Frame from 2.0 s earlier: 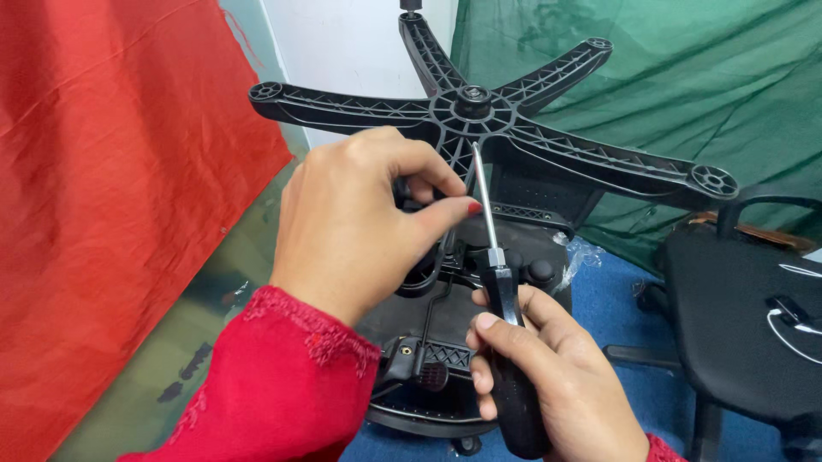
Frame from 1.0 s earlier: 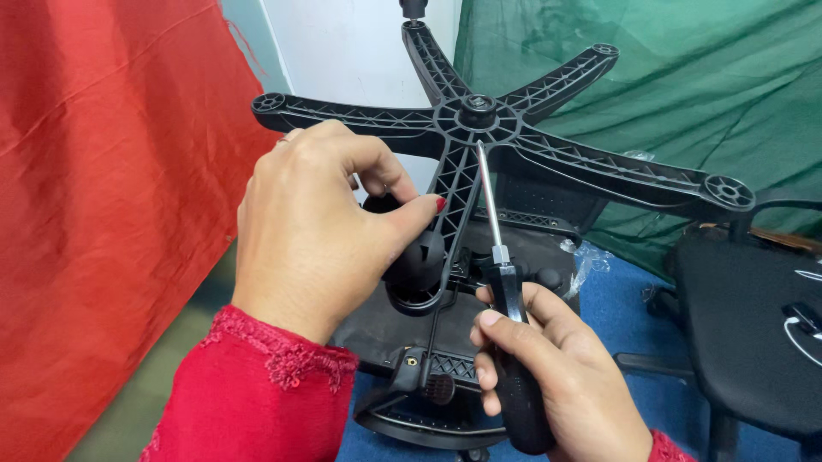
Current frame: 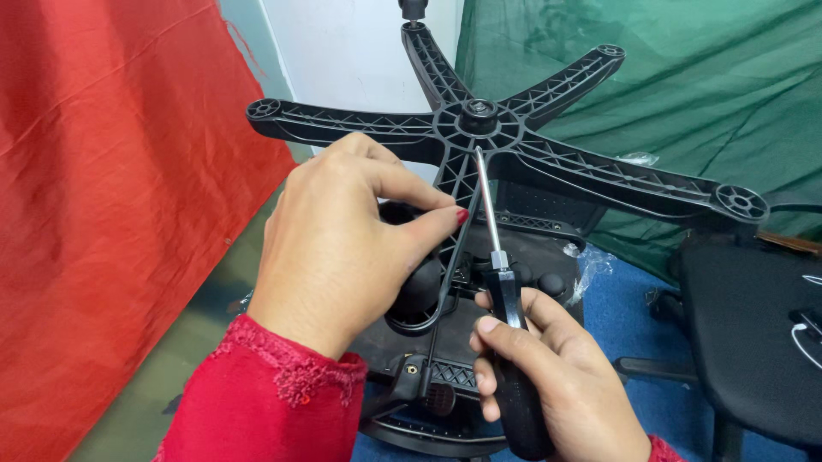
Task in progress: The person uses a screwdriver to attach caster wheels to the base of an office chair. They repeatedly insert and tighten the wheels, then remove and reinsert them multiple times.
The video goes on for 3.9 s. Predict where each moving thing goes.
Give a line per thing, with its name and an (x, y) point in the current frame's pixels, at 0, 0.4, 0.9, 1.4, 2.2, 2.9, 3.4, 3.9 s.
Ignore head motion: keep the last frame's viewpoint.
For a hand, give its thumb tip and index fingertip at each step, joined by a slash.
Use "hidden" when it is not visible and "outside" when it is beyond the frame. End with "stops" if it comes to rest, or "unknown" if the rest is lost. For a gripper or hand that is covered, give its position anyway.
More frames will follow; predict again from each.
black twin-wheel caster: (408, 257) (414, 294) (433, 239) (404, 258) (405, 243) (457, 272) (428, 231) (435, 291)
black-handled Phillips screwdriver: (505, 296) (505, 297) (502, 299) (507, 299) (499, 301) (494, 334) (490, 301) (501, 299)
left hand: (449, 211)/(437, 204) (415, 254)/(422, 230) (470, 250)/(452, 205) (378, 199)/(369, 208) (451, 200)/(419, 187) (461, 315)/(394, 300) (469, 226)/(447, 213) (432, 230)/(413, 237)
right hand: (490, 322)/(481, 305) (489, 322)/(480, 305) (488, 326)/(478, 305) (494, 326)/(479, 309) (484, 329)/(472, 312) (479, 335)/(470, 326) (474, 331)/(464, 313) (484, 324)/(475, 317)

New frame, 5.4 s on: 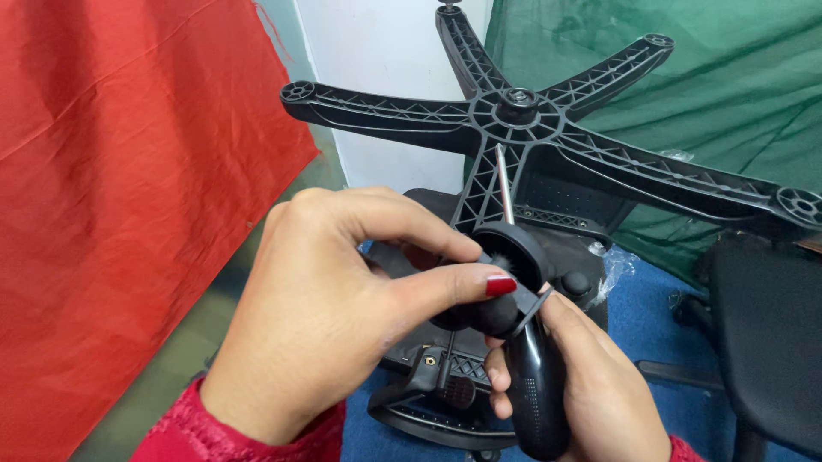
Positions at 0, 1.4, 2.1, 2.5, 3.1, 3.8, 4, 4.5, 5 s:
black twin-wheel caster: (495, 280) (485, 283) (441, 247) (456, 283) (462, 223) (495, 260) (473, 218) (445, 247) (437, 277)
black-handled Phillips screwdriver: (524, 321) (525, 304) (519, 300) (516, 297) (506, 305) (507, 321) (504, 308) stops
left hand: (488, 276)/(474, 253) (446, 304)/(449, 259) (462, 190)/(440, 188) (433, 244)/(429, 233) (521, 225)/(484, 179) (467, 265)/(439, 280) (499, 241)/(469, 242) (447, 176)/(410, 201) (504, 243)/(475, 259)
right hand: (549, 287)/(490, 314) (531, 311)/(502, 312) (511, 316)/(490, 309) (522, 307)/(492, 312) (507, 324)/(480, 320) (499, 323)/(489, 336) (498, 325)/(480, 326) stops

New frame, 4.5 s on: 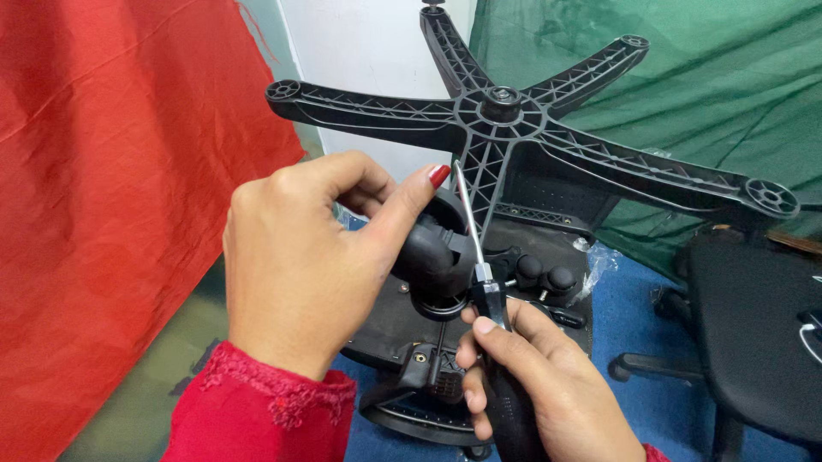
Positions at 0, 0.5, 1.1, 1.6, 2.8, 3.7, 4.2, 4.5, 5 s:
black twin-wheel caster: (428, 246) (417, 276) (492, 261) (423, 253) (448, 258) (456, 265) (425, 238) (444, 272) (457, 237)
black-handled Phillips screwdriver: (491, 305) (494, 306) (506, 353) (500, 303) (495, 303) (493, 351) (494, 308) stops
left hand: (427, 177)/(392, 201) (482, 240)/(455, 257) (543, 279)/(512, 239) (420, 221)/(391, 216) (464, 258)/(448, 261) (486, 298)/(466, 273) (461, 237)/(419, 166) (464, 282)/(436, 262) (491, 260)/(471, 191)
right hand: (485, 323)/(465, 322) (484, 327)/(467, 324) (496, 322)/(474, 320) (495, 322)/(475, 318) (487, 325)/(473, 323) (485, 326)/(465, 322) (483, 334)/(475, 322) (488, 330)/(480, 329) (485, 332)/(478, 332)

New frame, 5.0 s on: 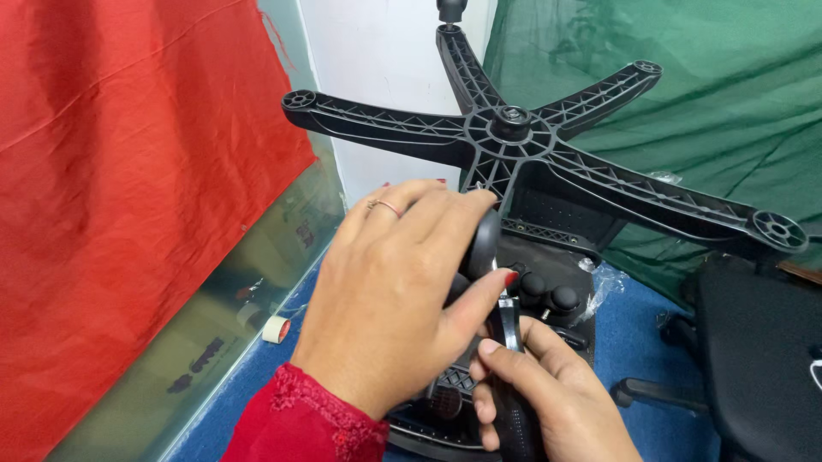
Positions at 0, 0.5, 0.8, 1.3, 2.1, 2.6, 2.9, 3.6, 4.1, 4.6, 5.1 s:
black twin-wheel caster: (470, 250) (437, 269) (493, 274) (423, 250) (455, 281) (468, 285) (468, 259) (404, 233) stops
black-handled Phillips screwdriver: (506, 321) (504, 320) (507, 377) (502, 322) (538, 269) (533, 287) (530, 300) (534, 363) (533, 346) (495, 348) (489, 346)
left hand: (503, 275)/(486, 207) (462, 280)/(431, 246) (510, 325)/(518, 271) (459, 257)/(422, 195) (518, 284)/(466, 193) (501, 348)/(455, 224) (498, 296)/(437, 216) (505, 343)/(376, 297) (504, 356)/(500, 363) (514, 345)/(517, 349) (502, 356)/(503, 357)
right hand: (494, 346)/(486, 345) (494, 345)/(485, 331) (502, 343)/(488, 350) (492, 346)/(483, 332) (548, 291)/(503, 297) (540, 306)/(505, 295) (552, 340)/(512, 312) (545, 374)/(531, 365) (554, 369)/(535, 343) (519, 375)/(502, 345) (510, 356)/(503, 339)

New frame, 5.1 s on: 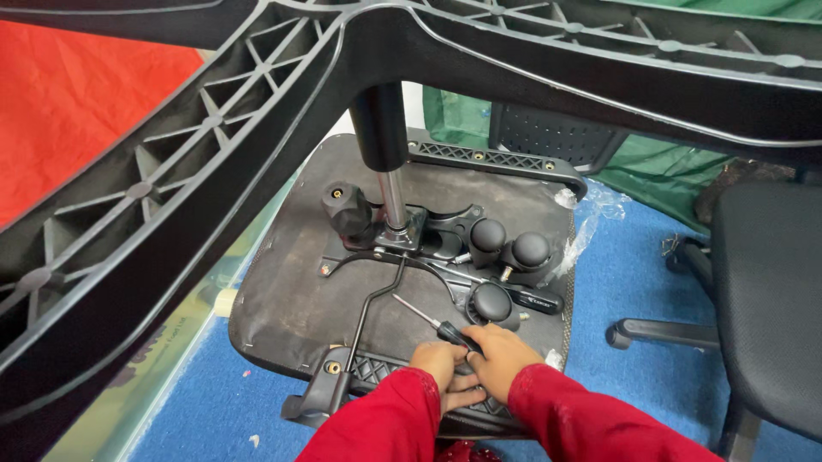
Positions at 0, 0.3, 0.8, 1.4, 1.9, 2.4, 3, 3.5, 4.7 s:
black-handled Phillips screwdriver: (450, 332) (436, 323) stops
black-handled flathead screwdriver with white lettering: (509, 293) (509, 293) (498, 294) (529, 326) outside outside outside outside outside
left hand: (463, 348)/(467, 346) (463, 355)/(456, 347) (464, 350)/(458, 346) (434, 355)/(434, 338) outside unknown
right hand: (469, 352)/(462, 328) (517, 306)/(504, 268) (523, 316)/(515, 293) (531, 342)/(546, 325) outside outside outside outside/(296, 442) (313, 441)/(309, 417)

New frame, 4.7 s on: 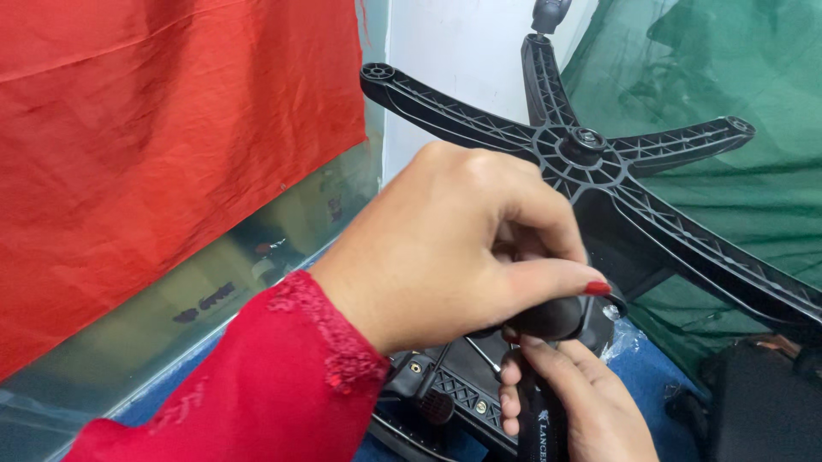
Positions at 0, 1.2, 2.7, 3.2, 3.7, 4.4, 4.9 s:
black twin-wheel caster: (552, 302) (510, 239) (467, 247) (513, 248) (483, 272) (527, 251) (481, 238)
left hand: (585, 281)/(574, 263) (581, 235)/(563, 201) (448, 183)/(455, 171) (534, 257)/(543, 231) (501, 219)/(499, 203) (564, 269)/(547, 227) (540, 237)/(486, 192)
right hand: (533, 338)/(507, 337) (515, 358)/(498, 354) (521, 359)/(505, 355) stops

